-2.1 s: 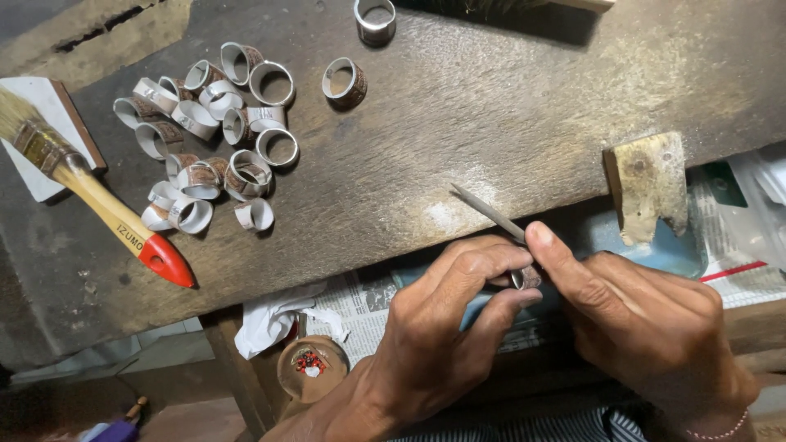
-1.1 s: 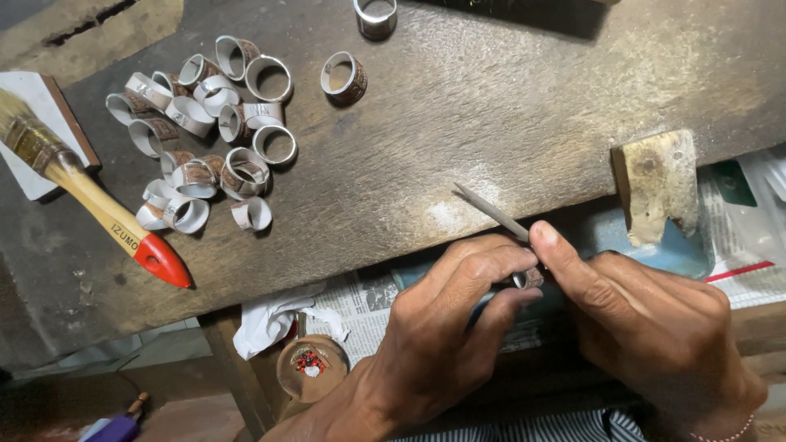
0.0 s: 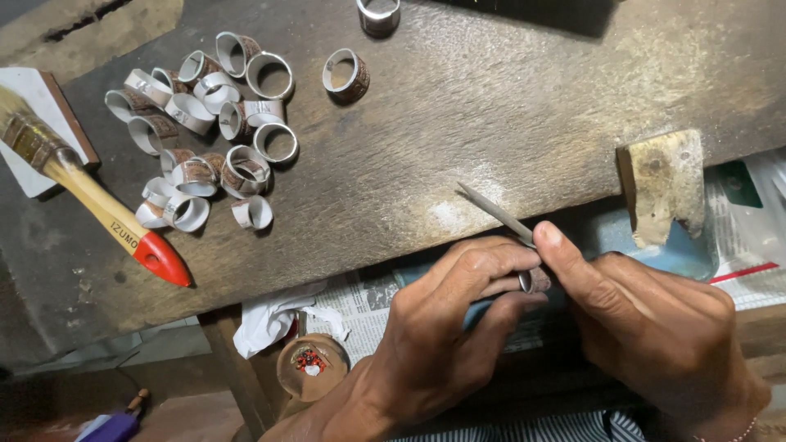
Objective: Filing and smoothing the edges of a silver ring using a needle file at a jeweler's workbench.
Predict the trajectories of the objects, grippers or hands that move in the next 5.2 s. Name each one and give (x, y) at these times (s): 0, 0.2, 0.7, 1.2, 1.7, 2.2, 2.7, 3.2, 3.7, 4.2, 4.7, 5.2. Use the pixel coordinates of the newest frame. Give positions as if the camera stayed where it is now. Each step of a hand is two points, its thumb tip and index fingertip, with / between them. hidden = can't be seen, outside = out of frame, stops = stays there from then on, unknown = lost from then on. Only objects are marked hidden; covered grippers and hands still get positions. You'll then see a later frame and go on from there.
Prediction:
silver ring with brown patterned paper wrap: (534, 280) (537, 280) (540, 283) (536, 284) (536, 283) (537, 282) (534, 280) (532, 277) (532, 277) (530, 281) (531, 299) (531, 292)
left hand: (530, 295)/(532, 262) (538, 300)/(533, 261) (546, 304)/(539, 262) (538, 305)/(536, 262) (536, 303)/(536, 262) (540, 306)/(534, 261) (537, 305)/(535, 262) (531, 301)/(539, 260) (534, 300)/(534, 260) (533, 303)/(540, 267) (545, 314)/(530, 299) (538, 303)/(535, 291)
right hand: (574, 265)/(548, 233) (575, 264)/(545, 230) (581, 261)/(543, 229) (587, 272)/(562, 243) (580, 267)/(552, 234) (578, 267)/(549, 234) (575, 263)/(547, 232) (577, 262)/(550, 230) (577, 258)/(547, 228) stops

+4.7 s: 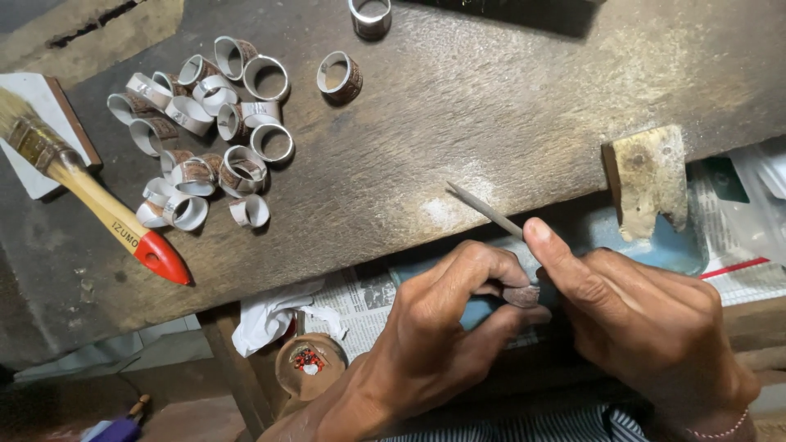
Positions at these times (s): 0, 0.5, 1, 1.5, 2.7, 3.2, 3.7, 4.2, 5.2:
metal needle file: (496, 217) (496, 219) (497, 219) (498, 219) (498, 219) (506, 215) (510, 214) (506, 217) (514, 220)
silver ring with brown patterned paper wrap: (522, 295) (521, 287) stops
left hand: (536, 309)/(521, 294) (529, 298)/(526, 287) (534, 298)/(525, 273) (529, 293)/(528, 267) (527, 292)/(531, 266) (526, 311)/(543, 265) (527, 310)/(534, 258) (524, 316)/(531, 266) (528, 300)/(533, 259)
right hand: (564, 261)/(533, 227) (564, 258)/(535, 229) (568, 258)/(539, 226) (570, 261)/(539, 228) (554, 264)/(535, 226) (579, 261)/(550, 219) (585, 264)/(546, 226) (573, 270)/(543, 233) (567, 269)/(559, 221)

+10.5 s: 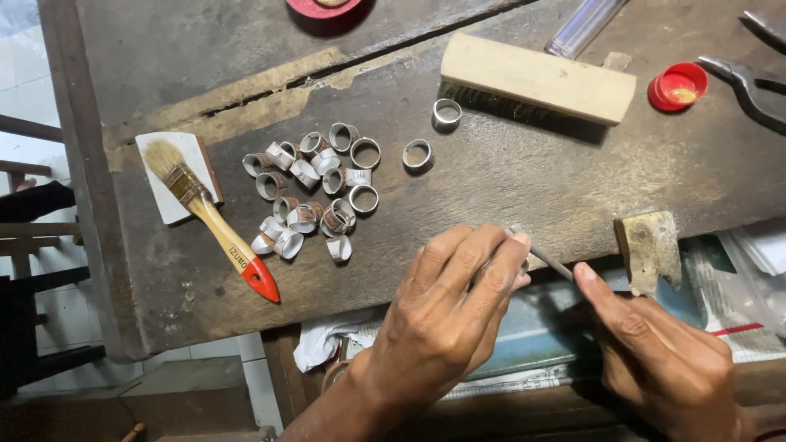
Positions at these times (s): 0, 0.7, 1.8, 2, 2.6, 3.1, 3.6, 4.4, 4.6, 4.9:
metal needle file: (550, 262) (560, 279) (538, 277) (547, 286) (533, 279) (609, 263) (561, 282) (534, 264) (546, 272) (550, 276)
left hand: (522, 276)/(522, 240) (517, 272)/(515, 219) (518, 268)/(519, 225) (510, 266)/(515, 225) (512, 265)/(511, 225) (516, 275)/(494, 201) (527, 267)/(503, 205) (523, 267)/(517, 223) (524, 266)/(517, 218) (529, 265)/(520, 216)
right hand: (598, 307)/(588, 275) (630, 334)/(595, 300) (614, 365)/(568, 293) (636, 363)/(576, 296) (613, 367)/(561, 294) (688, 381)/(646, 288) (683, 360)/(595, 293) (628, 323)/(560, 276) (654, 338)/(575, 284) (650, 348)/(579, 283)

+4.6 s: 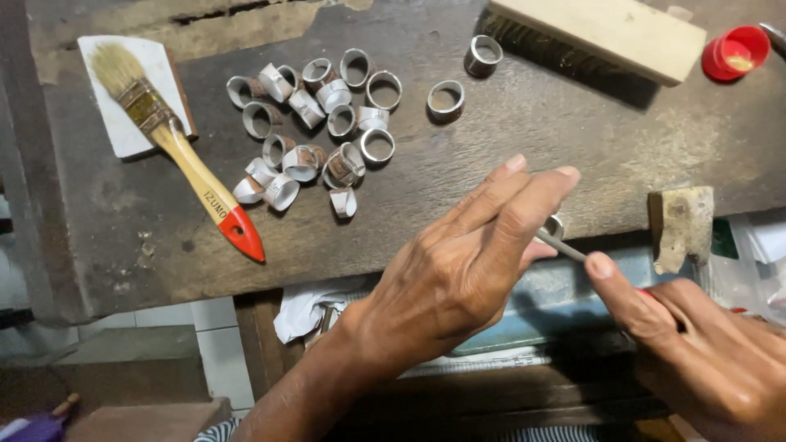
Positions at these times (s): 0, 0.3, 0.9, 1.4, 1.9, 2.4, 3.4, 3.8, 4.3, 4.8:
metal needle file: (564, 248) (570, 252) (555, 233) (569, 234) (582, 245) (573, 249) (580, 261) (576, 310) (569, 293) (598, 287)
silver ring with brown patterned paper wrap: (550, 228) (551, 231) (547, 232) (542, 230) (551, 227) (589, 302) (585, 308) (583, 311) (585, 319) (582, 295)
left hand: (547, 239)/(560, 182) (549, 240)/(565, 180) (544, 237)/(565, 179) (529, 246)/(562, 171) (548, 240)/(566, 192) (569, 332)/(618, 310) (581, 308)/(609, 290) (602, 331)/(596, 297) (612, 352)/(606, 336) (597, 334)/(607, 304)
right hand: (670, 321)/(599, 262) (668, 331)/(605, 260) (646, 319)/(587, 253) (673, 324)/(605, 245) (638, 303)/(624, 257) (615, 301)/(620, 252) (614, 293)/(608, 267) (595, 330)/(591, 298) (591, 322)/(582, 289) (607, 308)/(601, 275)

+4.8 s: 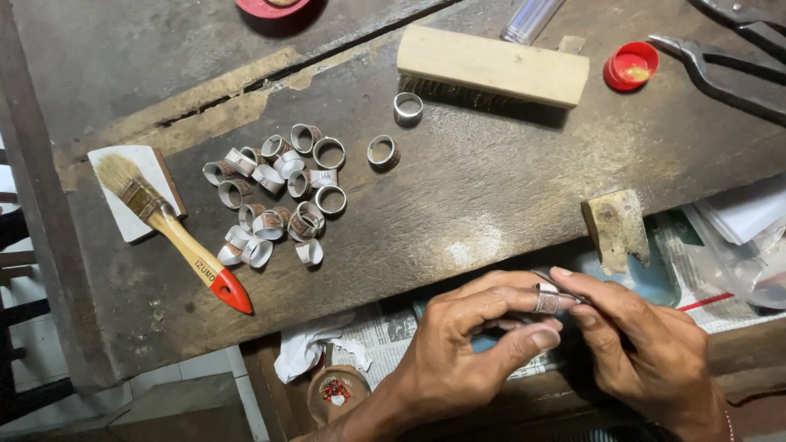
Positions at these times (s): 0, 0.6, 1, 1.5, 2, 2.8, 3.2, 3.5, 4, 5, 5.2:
metal needle file: (567, 290) (577, 306) (583, 302) (583, 298) (577, 296) (569, 297) (561, 293) (560, 290) (562, 284) (565, 295) (564, 297)
left hand: (554, 339)/(562, 308) (549, 335)/(562, 309) (556, 333)/(583, 310) (556, 334)/(581, 310) (557, 335)/(576, 311) (559, 343)/(578, 313) (558, 344)/(575, 311) (553, 340)/(569, 306) (532, 326)/(558, 297) (550, 331)/(564, 307) (549, 327)/(561, 306)
right hand: (579, 309)/(569, 278) (558, 328)/(572, 278) (567, 328)/(572, 287) (569, 325)/(566, 282) (565, 328)/(567, 285) (565, 327)/(565, 291) (562, 328)/(560, 283) (554, 326)/(563, 275) (556, 320)/(561, 273) stops

